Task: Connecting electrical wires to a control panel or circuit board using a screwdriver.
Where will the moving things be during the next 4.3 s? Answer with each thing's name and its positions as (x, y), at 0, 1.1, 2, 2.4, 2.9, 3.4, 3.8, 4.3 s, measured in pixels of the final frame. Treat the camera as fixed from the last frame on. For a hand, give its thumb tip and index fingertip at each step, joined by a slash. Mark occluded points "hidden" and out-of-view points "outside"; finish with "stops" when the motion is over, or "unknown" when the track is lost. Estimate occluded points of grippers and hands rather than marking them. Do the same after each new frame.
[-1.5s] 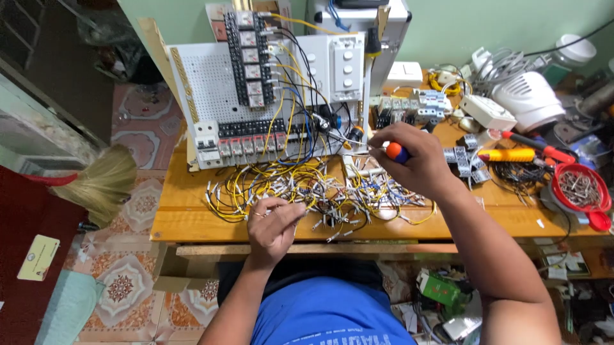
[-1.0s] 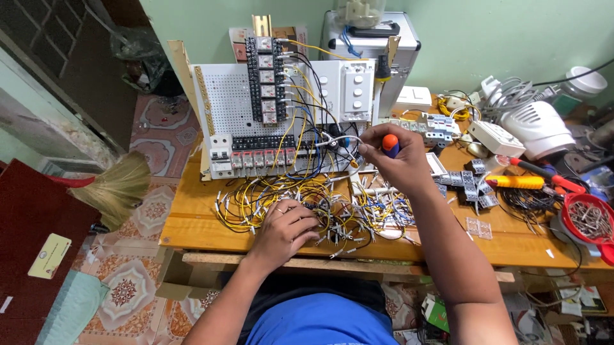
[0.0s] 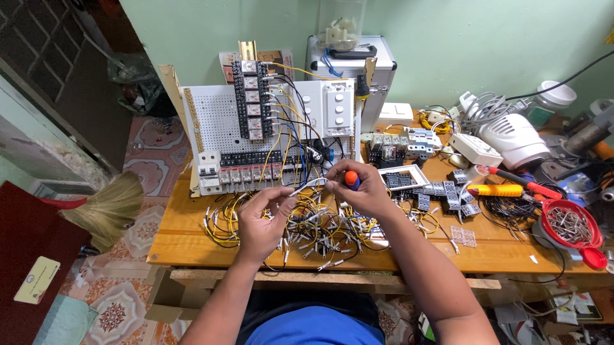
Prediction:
orange and blue screwdriver: (352, 179) (331, 199) (333, 202) (331, 197) (321, 158) (270, 132) (261, 138) hidden
short white wire: (310, 183) (302, 201) (303, 205) (299, 202) (287, 206) (285, 205) (289, 204) (291, 204)
left hand: (294, 198)/(293, 192) (293, 202)/(292, 198) (303, 205)/(302, 201) (290, 203)/(294, 200) (284, 205)/(288, 200) stops
right hand: (326, 186)/(327, 179) (310, 201)/(311, 201) (310, 204)/(312, 205) (308, 206)/(309, 198) (303, 169)/(304, 152) (256, 141)/(257, 125) (250, 144)/(250, 135) (244, 140)/(243, 136)

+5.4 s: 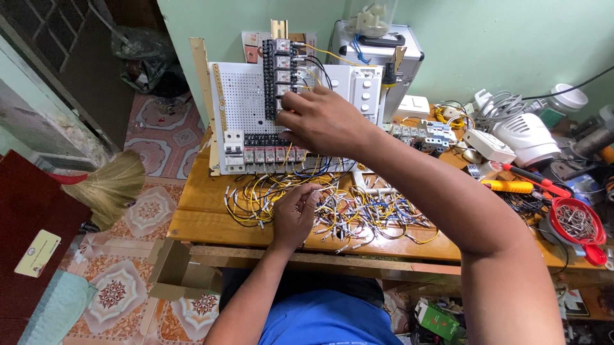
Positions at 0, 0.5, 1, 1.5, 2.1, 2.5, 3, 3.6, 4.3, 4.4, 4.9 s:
orange and blue screwdriver: hidden hidden hidden (317, 116) (346, 164) (360, 145) (374, 124) (374, 125) (368, 115) stops
short white wire: (320, 189) (321, 188) (321, 188) (319, 187) (314, 164) (314, 106) (305, 97) (303, 99) hidden hidden hidden
left hand: (314, 191)/(320, 187) (315, 192)/(321, 188) (317, 192)/(322, 188) (313, 191)/(319, 185) (306, 165)/(312, 161) (278, 131)/(277, 81) (265, 124)/(293, 76) (264, 119)/(280, 71) (274, 110)/(292, 98) (274, 114)/(292, 99) (278, 114)/(291, 99)
right hand: (286, 131)/(282, 120) (294, 126)/(278, 119) (289, 131)/(279, 125) (312, 120)/(302, 113) (323, 168)/(322, 163) (324, 128)/(326, 125) (312, 111)/(312, 112) (311, 112)/(316, 110) (306, 106)/(308, 103) stops

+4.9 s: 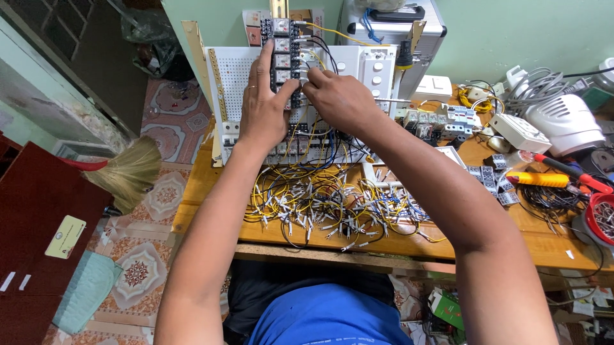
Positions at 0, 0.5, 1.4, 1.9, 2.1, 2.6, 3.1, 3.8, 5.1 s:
orange and blue screwdriver: (379, 100) (378, 101) (347, 91) hidden hidden hidden hidden hidden hidden
short white wire: hidden hidden (318, 99) (308, 108) hidden hidden hidden hidden hidden
left hand: (281, 102)/(294, 86) (300, 103)/(294, 91) (301, 100)/(300, 99) (302, 102)/(297, 101) (303, 101)/(297, 100) (299, 100)/(297, 96) (301, 98)/(284, 54) (301, 94)/(269, 45) (297, 98)/(271, 47)
right hand: (309, 95)/(312, 90) (308, 96)/(309, 92) (327, 102)/(341, 83) (315, 108)/(316, 100) (309, 110)/(309, 102) (304, 112)/(306, 108) (300, 111)/(290, 107) (298, 112)/(294, 101) (298, 106)/(293, 100)

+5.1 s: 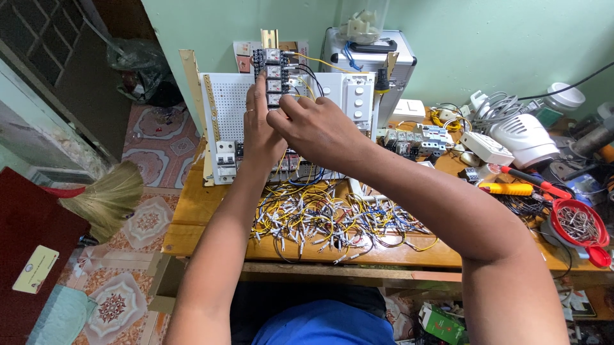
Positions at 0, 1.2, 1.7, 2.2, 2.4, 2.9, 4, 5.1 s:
orange and blue screwdriver: hidden hidden hidden (310, 109) (324, 109) hidden (381, 117) (390, 114)
short white wire: hidden hidden hidden (300, 124) (300, 124) (308, 125) (333, 111) (371, 99)
left hand: (286, 120)/(262, 74) (282, 122)/(272, 81) (279, 123)/(260, 74) (284, 125)/(293, 117) (282, 124)/(290, 115) (282, 126)/(290, 120) (291, 129)/(292, 111) (357, 101)/(362, 101)
right hand: (289, 126)/(284, 120) (292, 122)/(286, 117) (286, 124)/(284, 120) (296, 124)/(298, 103) (316, 125)/(317, 105) (315, 164)/(312, 156) (365, 117)/(363, 111) (369, 110)/(371, 104)

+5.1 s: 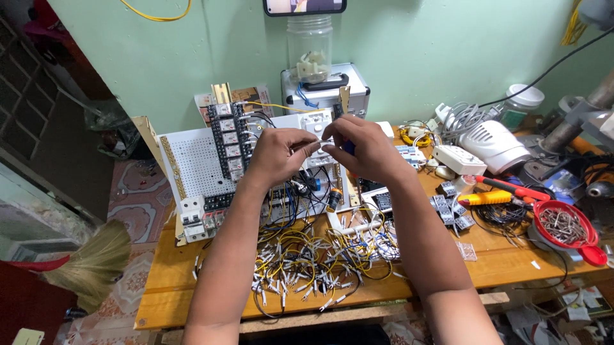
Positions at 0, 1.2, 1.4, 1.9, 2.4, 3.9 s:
orange and blue screwdriver: (348, 149) (353, 171) (351, 172) (352, 174) (351, 173) hidden
right hand: (327, 147)/(328, 142) (329, 137)/(328, 144) (327, 138)/(326, 145) (326, 138)/(326, 143) (327, 137)/(327, 144) (411, 179)/(411, 170)

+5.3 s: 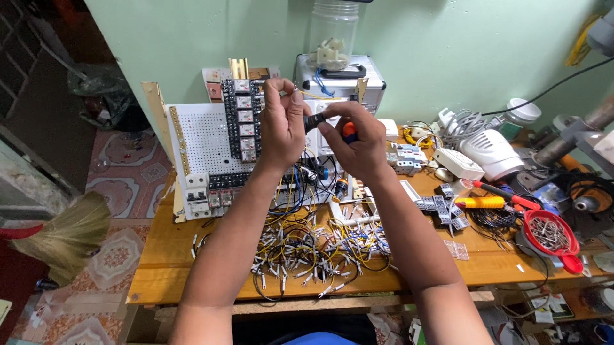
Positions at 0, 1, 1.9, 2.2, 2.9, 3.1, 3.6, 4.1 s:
orange and blue screwdriver: (349, 131) (396, 113) (382, 123) (384, 122) (385, 122) (384, 122) (384, 124) (410, 122)
right hand: (326, 123)/(327, 114) (437, 104)/(448, 104) (408, 112)/(419, 99) (401, 118)/(412, 102) (401, 126)/(416, 105) (402, 122)/(414, 103) (399, 125)/(415, 106) (432, 96)/(451, 86)

